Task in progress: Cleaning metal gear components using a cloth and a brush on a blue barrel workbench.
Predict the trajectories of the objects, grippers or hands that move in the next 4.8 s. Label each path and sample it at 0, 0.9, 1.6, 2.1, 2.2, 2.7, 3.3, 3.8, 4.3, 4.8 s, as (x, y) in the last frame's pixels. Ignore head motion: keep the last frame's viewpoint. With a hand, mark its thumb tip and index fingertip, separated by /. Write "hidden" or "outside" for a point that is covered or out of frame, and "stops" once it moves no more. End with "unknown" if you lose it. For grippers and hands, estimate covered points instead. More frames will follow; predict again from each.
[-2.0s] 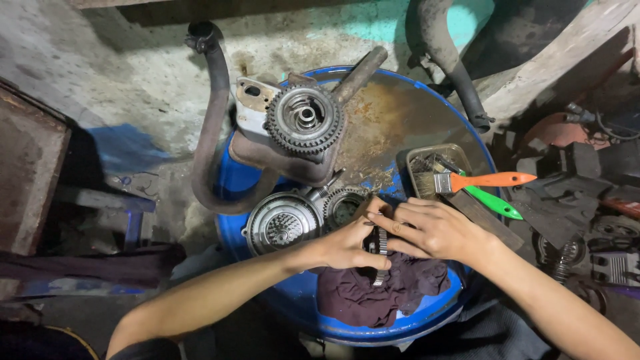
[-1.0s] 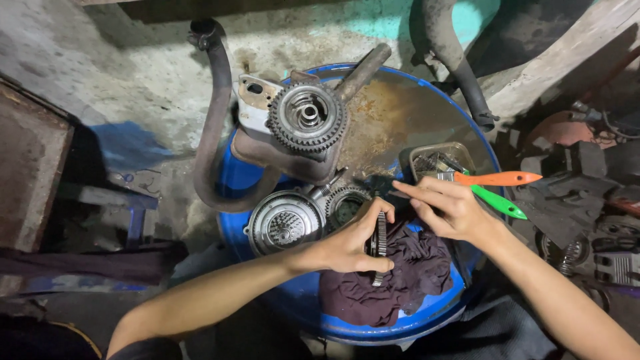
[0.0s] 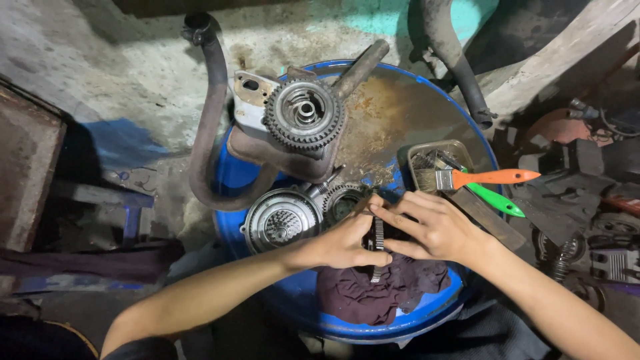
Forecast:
steel ring gear: (378, 246) (378, 247) (385, 249) (389, 253) (389, 254) (390, 254) (386, 254) (390, 258) stops
left hand: (389, 261)/(388, 228) (390, 265)/(389, 226) (398, 271)/(397, 220) (404, 283)/(392, 224) (408, 284)/(394, 229) (404, 285)/(390, 222) (405, 290)/(386, 228) (410, 295)/(392, 229) (411, 291)/(406, 252) (402, 276)/(390, 229)
right hand: (383, 237)/(375, 211) (383, 236)/(381, 217) (387, 223)/(387, 209) (379, 227)/(403, 258) (376, 225)/(408, 254) (384, 232)/(395, 255) (390, 235)/(393, 260) (390, 230)/(413, 257) (385, 229)/(405, 257) (382, 233)/(409, 260)

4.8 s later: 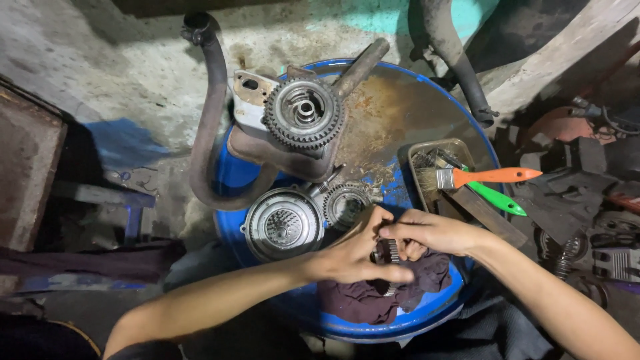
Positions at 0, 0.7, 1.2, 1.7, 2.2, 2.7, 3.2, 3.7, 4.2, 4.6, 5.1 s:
steel ring gear: (389, 255) (385, 257) (384, 261) (382, 254) (385, 229) (382, 233) (379, 223) (378, 222) (371, 228) (372, 230) (366, 226)
left hand: (399, 275)/(388, 227) (401, 281)/(382, 233) (395, 284)/(382, 237) (397, 282)/(384, 230) (394, 254)/(389, 202) (390, 256)/(386, 208) (388, 244)/(381, 199) (387, 245)/(382, 199) (372, 201)/(378, 195) (360, 203)/(376, 204) (354, 194)/(369, 194)
right hand: (381, 232)/(407, 259) (380, 239)/(414, 263) (384, 249)/(402, 277) (385, 235)/(401, 262) (391, 206)/(419, 237) (380, 213)/(412, 238) (369, 197)/(403, 220) (369, 201)/(407, 215) (370, 205)/(400, 218) (366, 209)/(404, 224) (367, 194)/(400, 216)

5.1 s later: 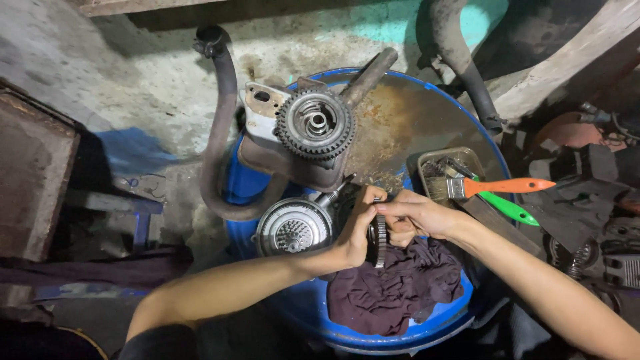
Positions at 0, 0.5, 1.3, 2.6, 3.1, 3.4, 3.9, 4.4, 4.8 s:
wooden wire brush: (496, 219) (496, 219) (496, 219) (496, 219) (481, 209) (487, 209) (547, 180) (511, 165) (477, 163)
orange-handled paintbrush: (491, 187) (491, 187) (491, 187) (491, 187) (491, 187) (491, 185) (482, 179) (473, 225) (473, 225)
left hand: (366, 205)/(380, 204) (383, 216)/(387, 211) (389, 213)/(383, 217) (377, 210)/(377, 211) stops
right hand: (378, 204)/(411, 226) (387, 214)/(409, 236) (388, 212)/(389, 235) (411, 194)/(406, 197) (475, 220)/(495, 218) (480, 216)/(503, 206) (537, 192)/(540, 168) (518, 174)/(559, 154) (474, 165)/(493, 160)

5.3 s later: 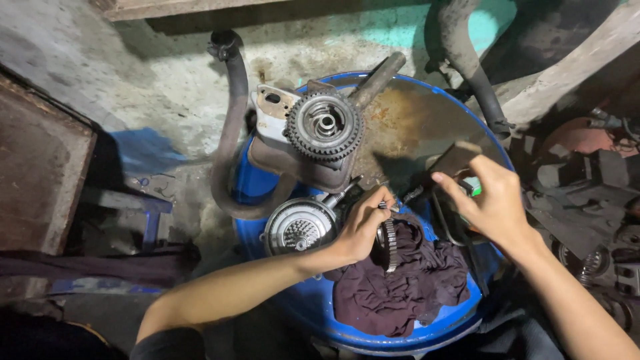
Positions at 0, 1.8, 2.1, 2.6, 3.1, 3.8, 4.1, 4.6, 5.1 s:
wooden wire brush: (442, 171) (564, 259) (544, 261) (550, 244) (546, 220) (563, 196) (548, 201) (520, 210) (459, 132)
right hand: (438, 178)/(465, 181) (602, 263)/(572, 209) (502, 240)/(507, 244) (523, 260)/(537, 220) (515, 246)/(504, 186) (560, 174)/(576, 196) unknown

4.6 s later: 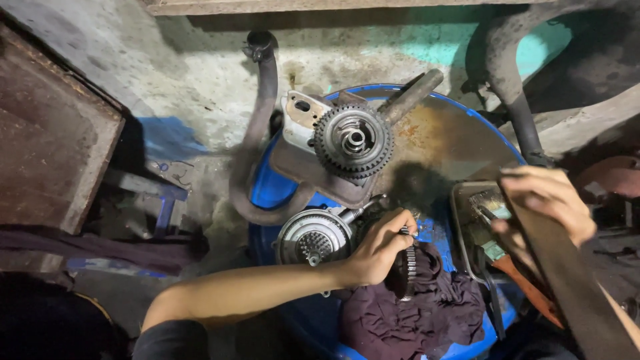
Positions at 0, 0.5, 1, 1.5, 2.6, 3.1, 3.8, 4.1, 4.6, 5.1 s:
wooden wire brush: (560, 265) (494, 164) (487, 201) (496, 210) stops
left hand: (408, 236)/(406, 239) (408, 238)/(405, 240) (407, 237)/(405, 239) (408, 239)/(403, 239) (407, 233)/(416, 240) (416, 246)/(414, 246) (411, 244)/(404, 246) (409, 245)/(402, 248) (415, 250)/(409, 248) (411, 243)/(417, 243)
right hand: (494, 217)/(525, 200) (488, 203)/(521, 210) (476, 231)/(523, 234) (420, 250)/(415, 248) (418, 246)/(411, 241) (423, 264)/(423, 257) (406, 286)/(418, 254) (419, 274)/(419, 266) (419, 291)/(418, 249) (417, 252)/(421, 257)

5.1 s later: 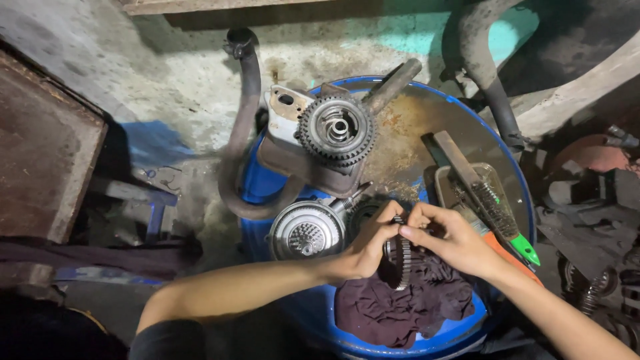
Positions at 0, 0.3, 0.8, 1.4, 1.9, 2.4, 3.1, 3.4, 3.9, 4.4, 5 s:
steel ring gear: (399, 255) (398, 257) (399, 258) (401, 261) (401, 261) (403, 256) (405, 259) (409, 262) (405, 253) (391, 232) (379, 238)
left hand: (398, 225)/(404, 225) (397, 225)/(409, 228) (389, 216)/(406, 225) (396, 229)/(407, 226) (415, 284)/(399, 238) (415, 274)/(404, 232) (417, 275)/(407, 237) (419, 280)/(411, 241) (418, 274)/(410, 232) (407, 252)/(400, 187) (367, 230)/(403, 185)
right hand: (404, 233)/(408, 238) (402, 229)/(418, 252) (401, 225)/(414, 255) (400, 229)/(412, 259) (428, 223)/(437, 249) (410, 245)/(403, 234) (408, 249)/(406, 247) (410, 252)/(416, 262) (416, 237)/(416, 249) (428, 218)/(417, 205) (411, 218)/(405, 216)

